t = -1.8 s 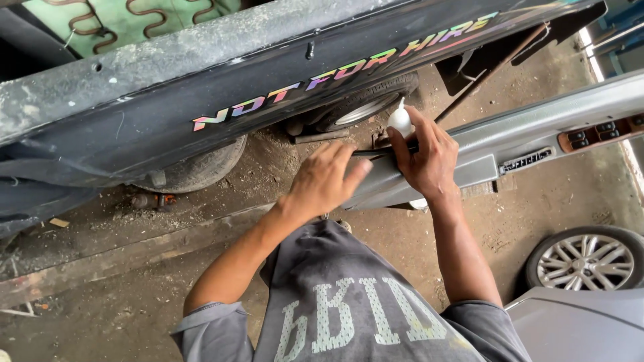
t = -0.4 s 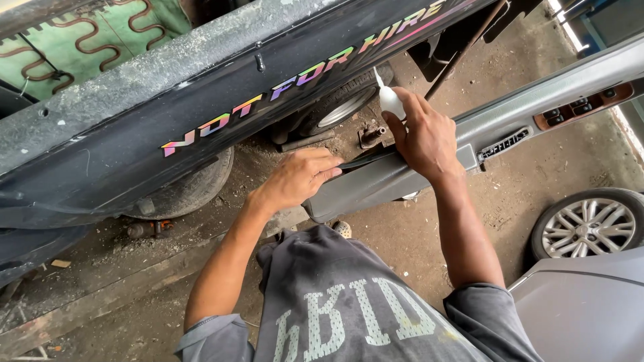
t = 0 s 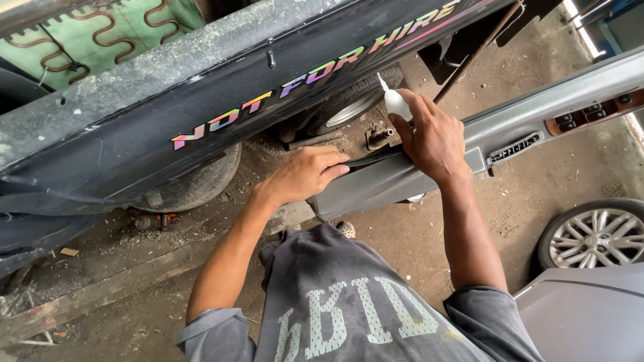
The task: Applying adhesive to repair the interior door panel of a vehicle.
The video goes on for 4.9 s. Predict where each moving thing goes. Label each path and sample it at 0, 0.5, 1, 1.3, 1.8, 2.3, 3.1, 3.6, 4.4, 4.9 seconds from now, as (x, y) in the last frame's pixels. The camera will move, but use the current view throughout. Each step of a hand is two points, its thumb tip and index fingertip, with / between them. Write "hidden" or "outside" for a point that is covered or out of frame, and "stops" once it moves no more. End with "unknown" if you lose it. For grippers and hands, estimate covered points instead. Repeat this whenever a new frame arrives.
white glue bottle: (395, 103) (408, 98) (410, 99) (408, 101) (414, 96) (421, 85) (385, 111) (382, 109) (380, 110) (386, 111)
gray interior car door panel: (481, 141) (479, 148) (482, 149) (484, 151) (489, 147) (501, 147) (486, 151) (480, 152) (479, 154) (474, 154)
left hand: (348, 171)/(349, 160) (343, 178)/(337, 158) (378, 205)/(342, 168) (348, 184)/(336, 158) (350, 187)/(339, 157) (362, 189)/(340, 151) (375, 194)/(344, 148) (378, 194)/(343, 157) (379, 193)/(344, 164) (324, 171)/(327, 164)
right hand: (392, 116)/(400, 92) (402, 111)/(412, 89) (403, 110)/(414, 89) (403, 112)/(412, 90) (407, 106)/(420, 83) (412, 97)/(429, 73) (377, 124)/(387, 98) (375, 122)/(387, 96) (373, 121)/(384, 95) (378, 123)/(390, 95)

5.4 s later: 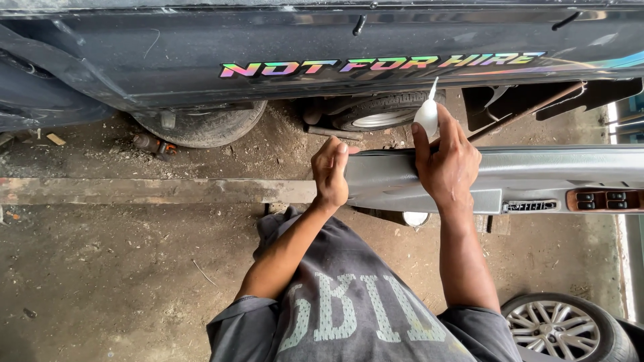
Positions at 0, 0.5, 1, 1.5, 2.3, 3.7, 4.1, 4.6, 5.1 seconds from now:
left hand: (339, 149)/(344, 164) (329, 145)/(353, 151) (363, 157)/(355, 151) (376, 177)/(352, 150) (363, 165)/(357, 149) (375, 165)/(356, 153) (362, 165)/(353, 156) (341, 157)/(359, 155) (347, 156)/(358, 144)

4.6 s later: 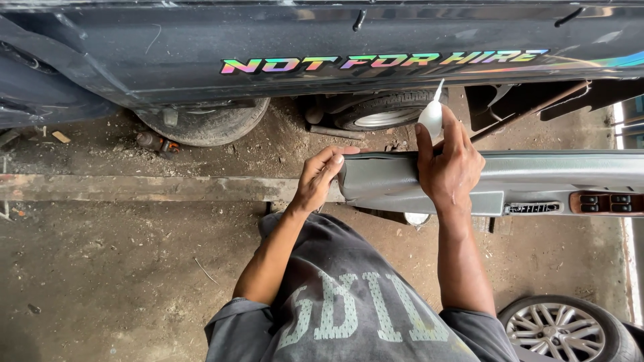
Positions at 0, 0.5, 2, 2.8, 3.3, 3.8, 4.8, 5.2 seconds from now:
white glue bottle: (431, 117) (424, 119) (419, 122) (421, 116) (421, 118) (423, 120) (420, 123) (418, 126)
gray interior car door panel: (498, 182) (499, 180) (515, 173) (541, 175) (530, 175) (531, 176) (518, 179) (513, 179)
left hand: (338, 157)/(356, 154) (344, 156)/(355, 143) (336, 156)/(353, 150) (353, 154)/(355, 149) (353, 154)/(357, 151) (354, 158)/(358, 151) (356, 166)/(365, 160) (349, 164)/(366, 156)
right hand: (419, 125)/(440, 104) (413, 128)/(432, 108) (408, 131)/(424, 109) (412, 127)/(430, 101) (412, 130)/(431, 104) (413, 130)/(430, 106) (409, 134)/(427, 110) (409, 136)/(427, 113)

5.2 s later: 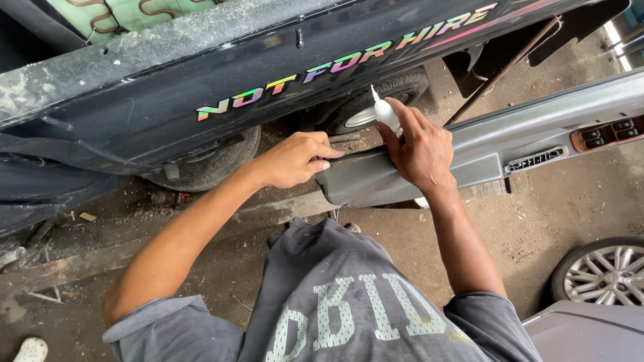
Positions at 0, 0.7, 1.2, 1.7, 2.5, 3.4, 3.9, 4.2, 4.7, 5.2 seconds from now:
white glue bottle: (384, 114) (388, 112) (391, 113) (389, 114) (392, 112) (399, 109) (399, 105) (400, 99) (388, 98) (396, 106)
gray interior car door panel: (491, 145) (470, 149) (453, 126) (452, 126) (460, 136) (474, 133) (483, 138) (491, 141) (488, 166) (512, 168)
left hand: (328, 165)/(344, 153) (342, 200)/(333, 153) (350, 203)/(334, 158) (342, 197)/(333, 160) (333, 181)/(336, 162) (346, 187)/(336, 165) (372, 199)/(350, 149) (376, 188)/(348, 142) (375, 154)/(349, 140) (356, 140)/(348, 144)
right hand: (378, 125)/(390, 98) (382, 122)/(392, 99) (383, 123)/(398, 100) (383, 123)/(396, 99) (383, 121)/(397, 97) (389, 118)/(405, 94) (390, 114)/(405, 90) (389, 107)/(404, 85) (382, 110)/(394, 85) (391, 118)/(397, 92)

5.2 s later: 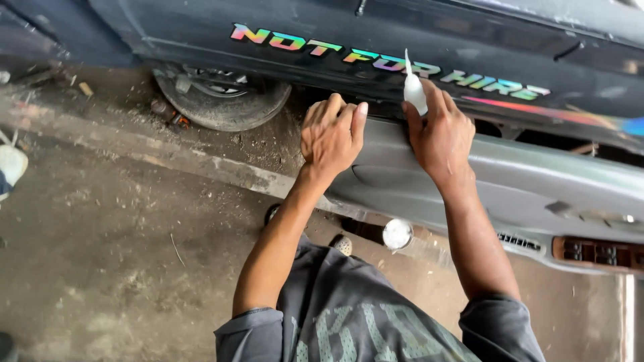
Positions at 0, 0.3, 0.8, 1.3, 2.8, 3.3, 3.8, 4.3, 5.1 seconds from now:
white glue bottle: (414, 92) (408, 91) (409, 91) (409, 94) (385, 101) (372, 93) (348, 89) (339, 94) (345, 85)
gray interior car door panel: (493, 191) (507, 198) (515, 193) (508, 186) (450, 182) (440, 184) (434, 178) stops
left hand: (364, 102)/(355, 108) (359, 101)/(352, 113) (361, 101)/(353, 114) (315, 106)/(335, 87) (326, 136)/(320, 111) (328, 142)/(317, 115) (338, 144)/(320, 115) stops
right hand: (404, 102)/(419, 77) (402, 102)/(417, 76) (405, 102)/(419, 78) (403, 104)/(417, 80) (385, 120)/(383, 94) (376, 98)/(373, 77) (346, 100)/(348, 71) (338, 104)/(338, 75) (342, 95)/(345, 66)

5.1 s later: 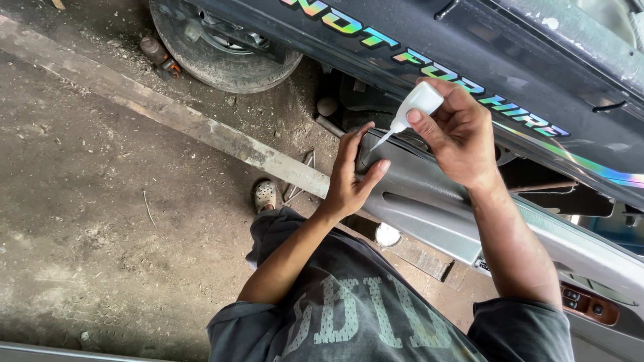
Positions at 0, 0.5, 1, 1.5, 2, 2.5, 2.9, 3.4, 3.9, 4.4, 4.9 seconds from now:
white glue bottle: (418, 106) (423, 101) (428, 98) (434, 96) (439, 119) (439, 124) (435, 128) (435, 125) (456, 129) (439, 139) (400, 145)
gray interior car door panel: (481, 221) (481, 223) (481, 224) (479, 223) (467, 222) (467, 221) (466, 225) (461, 226) (502, 214) (504, 189) (480, 149)
left hand: (386, 164)/(371, 125) (386, 164)/(370, 125) (385, 164)/(371, 125) (386, 164)/(371, 125) (384, 161)/(369, 126) (385, 162)/(370, 128) (389, 163)/(371, 128) (395, 167)/(378, 131) (391, 160)/(377, 126) (385, 130)/(372, 101) (379, 127)/(366, 101)
right hand: (413, 116)/(420, 85) (417, 112)/(426, 81) (419, 107)/(430, 79) (427, 103)/(439, 77) (448, 119)/(448, 98) (445, 127)/(449, 107) (438, 130)/(446, 104) (435, 127)/(446, 105) (457, 134)/(473, 112) (435, 140)/(460, 129) (395, 140)/(423, 142)

